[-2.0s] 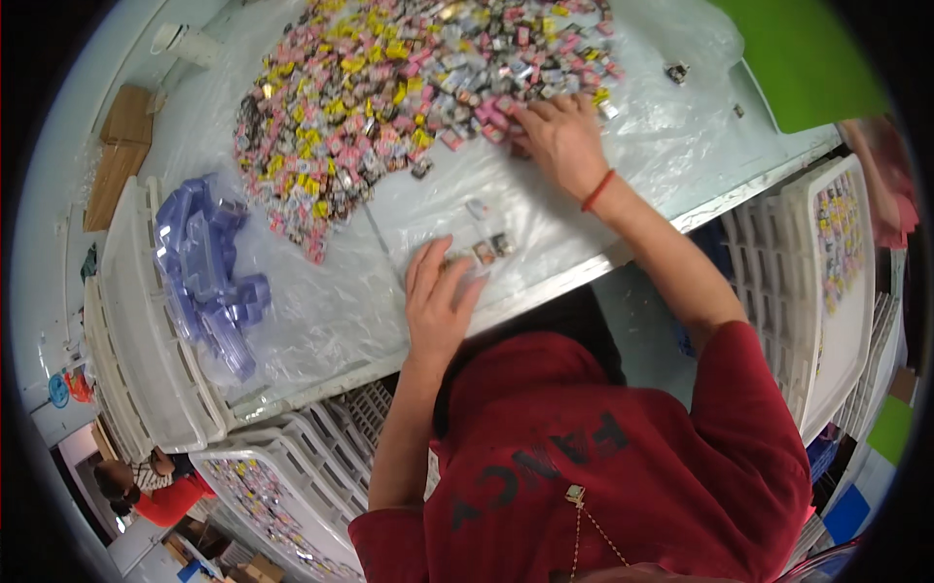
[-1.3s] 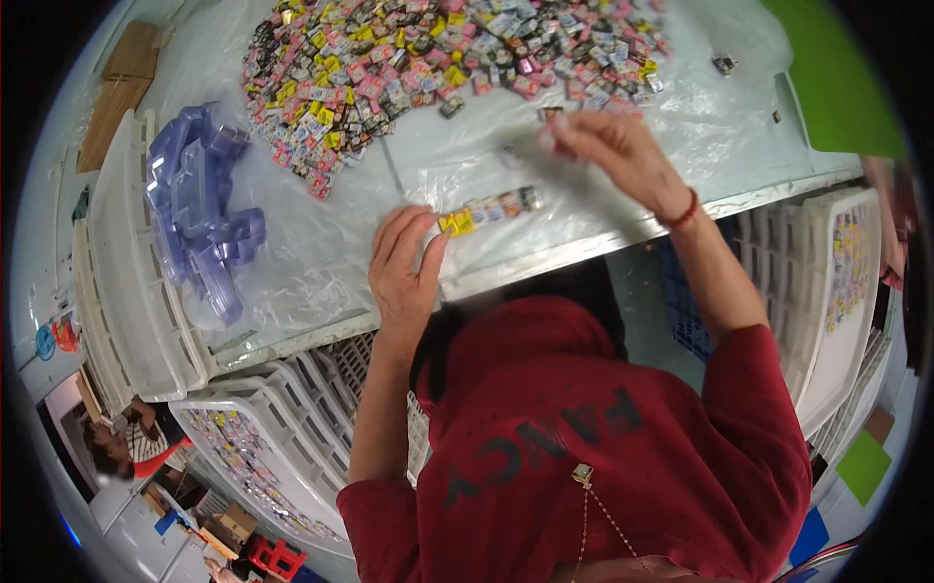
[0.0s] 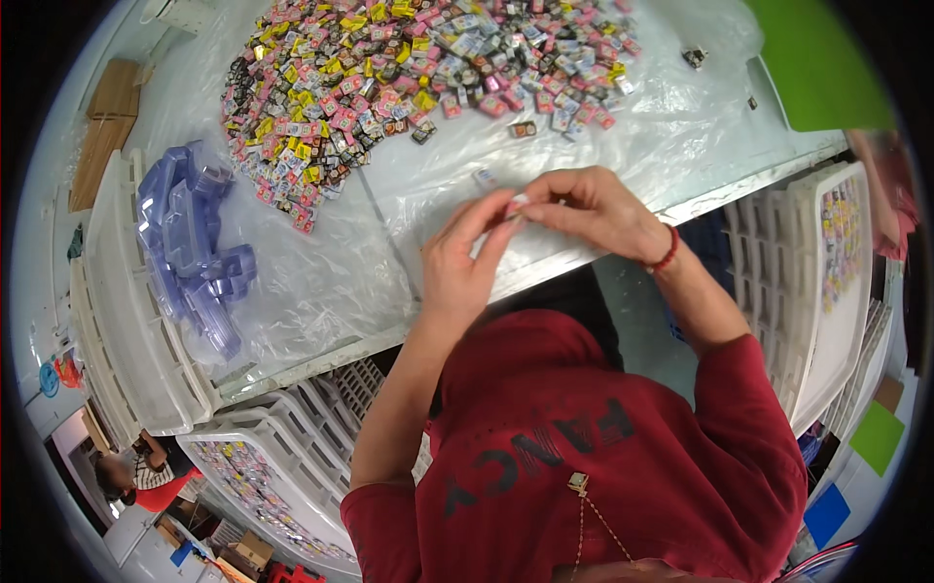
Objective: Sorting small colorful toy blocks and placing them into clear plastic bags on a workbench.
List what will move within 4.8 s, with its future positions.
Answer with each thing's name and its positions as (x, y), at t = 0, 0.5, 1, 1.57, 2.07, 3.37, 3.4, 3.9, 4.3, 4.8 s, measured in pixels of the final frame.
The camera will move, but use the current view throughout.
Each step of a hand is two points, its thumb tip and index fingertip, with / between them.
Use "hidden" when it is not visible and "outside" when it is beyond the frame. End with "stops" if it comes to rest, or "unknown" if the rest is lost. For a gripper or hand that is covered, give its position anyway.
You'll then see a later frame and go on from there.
clear plastic blister tray: (492, 192) (492, 192) (494, 211) (502, 220) (507, 223) (449, 239) (449, 239) (448, 232) stops
pink toy block: (517, 206) (516, 220) (537, 187) hidden hidden hidden hidden hidden hidden hidden
black and brown toy block: (522, 130) (522, 130) (522, 130) (522, 130) (522, 130) (457, 204) (454, 206) (453, 200) (452, 196) (449, 205)
left hand: (512, 228)/(502, 196) (507, 249)/(497, 205) (505, 246)/(483, 200) (504, 244)/(498, 195) (513, 255)/(500, 190) (441, 239)/(433, 215) (440, 238)/(433, 215) (442, 226)/(435, 211) (441, 219)/(435, 203) (444, 225)/(442, 213)
right hand: (526, 212)/(522, 213) (532, 231)/(519, 207) (541, 189)/(535, 177) (515, 204)/(511, 194) (519, 209)/(516, 196) (471, 213)/(467, 200) (469, 214)/(465, 202) (468, 212)/(462, 201) stops

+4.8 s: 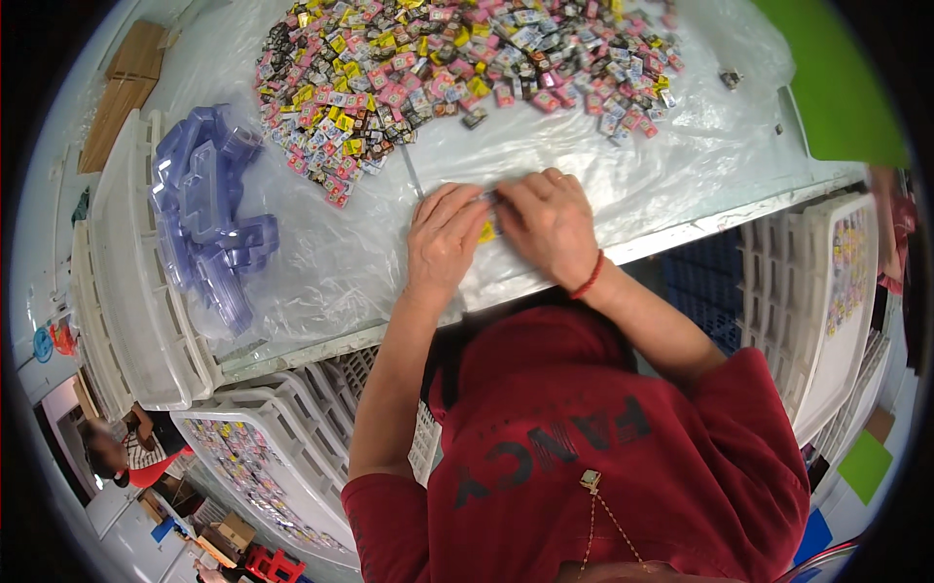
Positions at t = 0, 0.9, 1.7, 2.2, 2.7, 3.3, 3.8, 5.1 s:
clear plastic blister tray: (492, 222) (515, 207) (505, 223) (506, 227) (508, 209) (485, 210) (327, 324) (264, 464)
pink toy block: hidden (553, 192) hidden hidden (550, 190) (534, 194) (389, 251) hidden
black and brown toy block: (492, 195) (500, 193) hidden hidden (498, 192) (469, 191) (326, 266) hidden
pink toy block: hidden hidden hidden hidden (512, 183) (486, 182) (337, 252) hidden
left hand: (483, 215)/(482, 202) (519, 244)/(477, 169) (513, 240)/(496, 174) (516, 242)/(494, 172) (449, 233)/(449, 228) (443, 229)/(430, 208) (305, 332)/(302, 311) (247, 458)/(251, 461)
right hand: (509, 206)/(503, 187) (592, 93)/(597, 97) (512, 190)/(514, 178) (521, 208)/(513, 186) (564, 177)/(558, 168) (553, 183)/(541, 163) (412, 224)/(393, 204) (417, 243)/(403, 232)

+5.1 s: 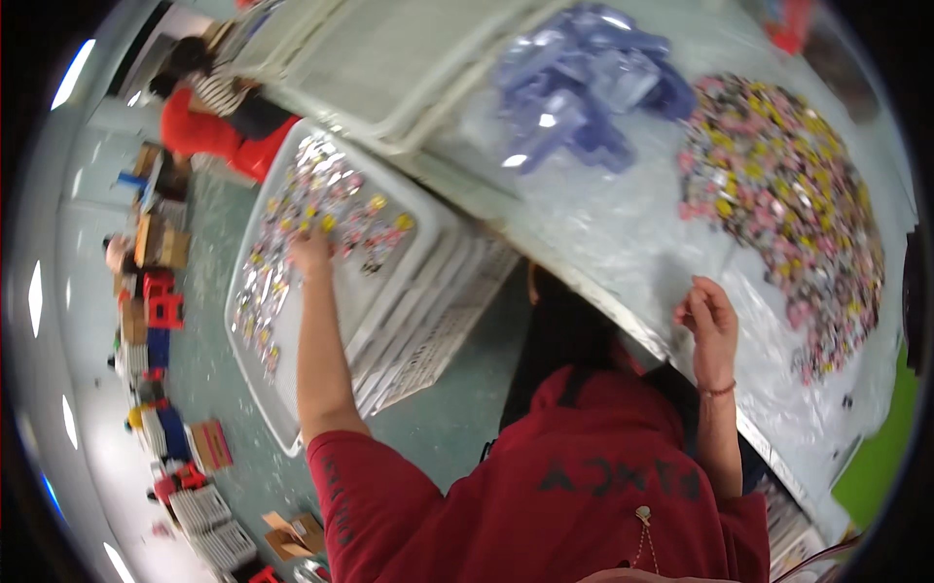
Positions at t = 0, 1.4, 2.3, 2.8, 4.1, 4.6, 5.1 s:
clear plastic blister tray: (312, 245) (319, 264) (319, 264) (319, 264) hidden hidden hidden
stack of bluish plastic trays: (543, 141) (578, 131) (619, 199) (615, 199) (601, 199) stops
clear plastic blister tray: hidden hidden hidden hidden (752, 326) (726, 334) (708, 336)
left hand: (311, 224)/(308, 230) (553, 149)/(543, 131) (602, 217)/(599, 202) (599, 210)/(599, 199) (742, 321)/(752, 313) (754, 286)/(766, 285) (703, 333)/(715, 324)
right hand: (696, 294)/(692, 278) (661, 301)/(657, 287) (631, 226)/(644, 191) (629, 221)/(644, 188) (774, 346)/(777, 340) (780, 322)/(782, 312) (740, 350)/(741, 334)

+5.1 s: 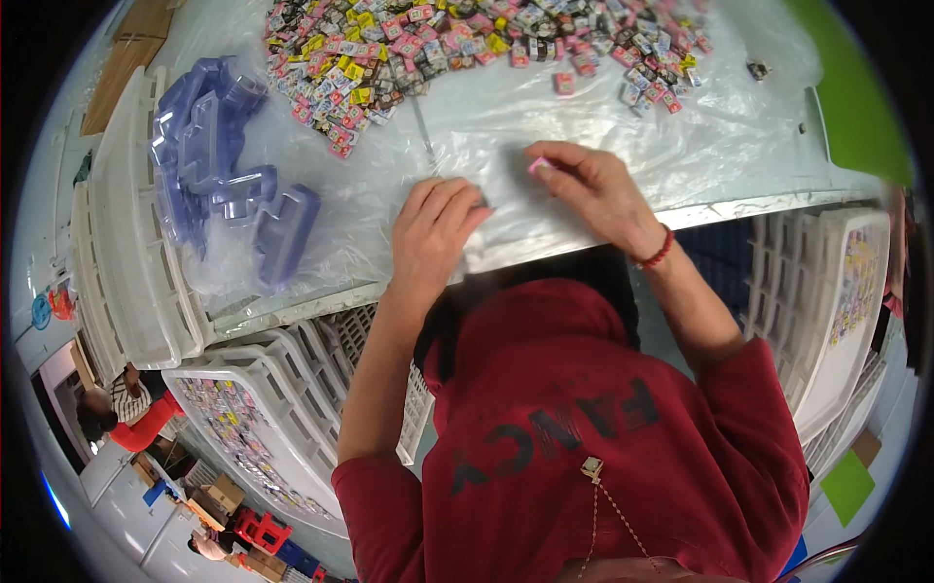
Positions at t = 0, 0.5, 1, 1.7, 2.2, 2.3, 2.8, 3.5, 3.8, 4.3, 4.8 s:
clear plastic blister tray: (504, 192) (487, 195) (495, 194) hidden hidden hidden (505, 179) (524, 169) (510, 168) (510, 168) (533, 181)
black toy block: (483, 203) (477, 180) (476, 173) (475, 181) stops
pink toy block: (539, 166) (490, 171) (488, 165) hidden hidden hidden hidden hidden (491, 182) stops
pink toy block: hidden hidden hidden (351, 139) (361, 169) (360, 168) (485, 170) (508, 169) stops
pink toy block: hidden hidden hidden hidden hidden hidden (527, 136) (508, 91) (490, 69) stops
white and blue toy block: hidden hidden hidden hidden hidden hidden hidden hidden (351, 136) (376, 150) (519, 174)
white and blue toy block: hidden hidden hidden hidden hidden hidden hidden hidden hidden (517, 92) (534, 149)
left hand: (481, 208)/(475, 191) (480, 193)/(471, 175) (481, 191)/(479, 181) (371, 150)/(353, 134) (375, 175)/(365, 166) (373, 174)/(363, 165) (474, 178)/(463, 167) (514, 181)/(508, 172) (373, 147)/(361, 132) (385, 157)/(370, 144) (516, 185)/(511, 166)
right hand: (538, 174)/(529, 155) (497, 170)/(495, 157) (497, 162)/(504, 156) (399, 122)/(395, 112) (359, 143)/(350, 133) (359, 139)/(352, 130) (529, 147)/(532, 124) (516, 98)/(515, 78) (399, 115)/(388, 102) (517, 94)/(512, 82) (541, 157)/(546, 145)

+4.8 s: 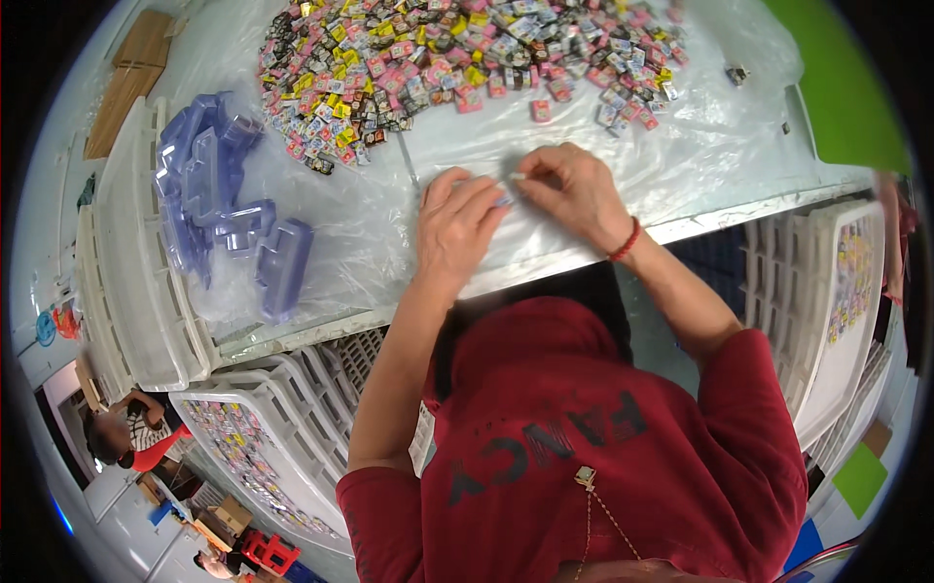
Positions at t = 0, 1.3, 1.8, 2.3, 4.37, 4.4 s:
clear plastic blister tray: (517, 207) (496, 206) (496, 206) (528, 207) (490, 217) (490, 217)
black toy block: hidden (393, 135) (389, 146) (522, 198) (520, 208) (520, 208)
black toy block: hidden (416, 132) (544, 131) (535, 175) (532, 200) (532, 200)
left hand: (502, 211)/(496, 193) (401, 146)/(388, 139) (397, 151)/(387, 144) (526, 207)/(522, 189) (598, 130)/(608, 116) (598, 131)/(609, 116)
right hand: (523, 183)/(528, 172) (430, 133)/(428, 124) (548, 144)/(549, 121) (541, 187)/(545, 167) (648, 143)/(647, 124) (648, 145)/(647, 125)

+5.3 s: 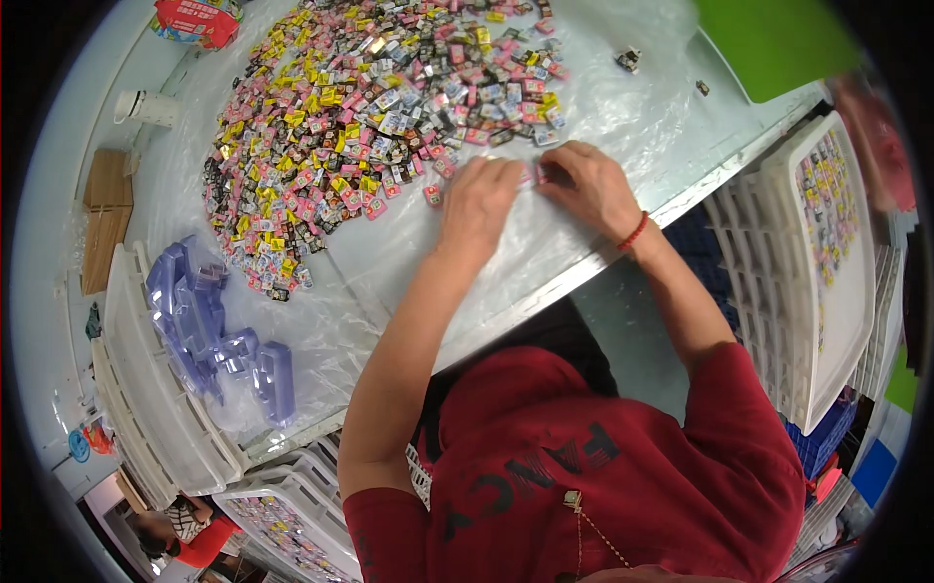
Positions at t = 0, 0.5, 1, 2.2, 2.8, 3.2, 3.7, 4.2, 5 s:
clear plastic blister tray: (414, 314) (414, 314) (414, 314) (414, 314) (414, 314) (414, 314) (414, 314) (414, 314) (435, 298)
yellow toy block: hidden hidden (555, 98) (419, 271) (422, 270) (414, 276) (404, 284) (416, 279) (435, 272)
pink toy block: hidden hidden hidden (417, 287) (413, 284) (415, 284) (417, 277) (420, 269) (448, 242)
white and blue toy block: hidden (531, 181) hidden hidden (404, 299) (412, 297) (398, 295) (384, 293) hidden
left hand: (513, 192)/(515, 170) (523, 189)/(523, 170) (524, 179)/(522, 162) (419, 295)/(407, 281) (419, 305)/(395, 285) (413, 306)/(403, 294) (414, 303)/(405, 291) (390, 302)/(377, 291) (423, 298)/(416, 290)
right hand: (549, 185)/(548, 163) (565, 155)/(560, 135) (546, 105)/(548, 94) (423, 273)/(422, 264) (426, 276)/(426, 266) (428, 277)/(427, 267) (425, 284)/(416, 273) (428, 273)/(426, 260) (455, 253)/(452, 235)

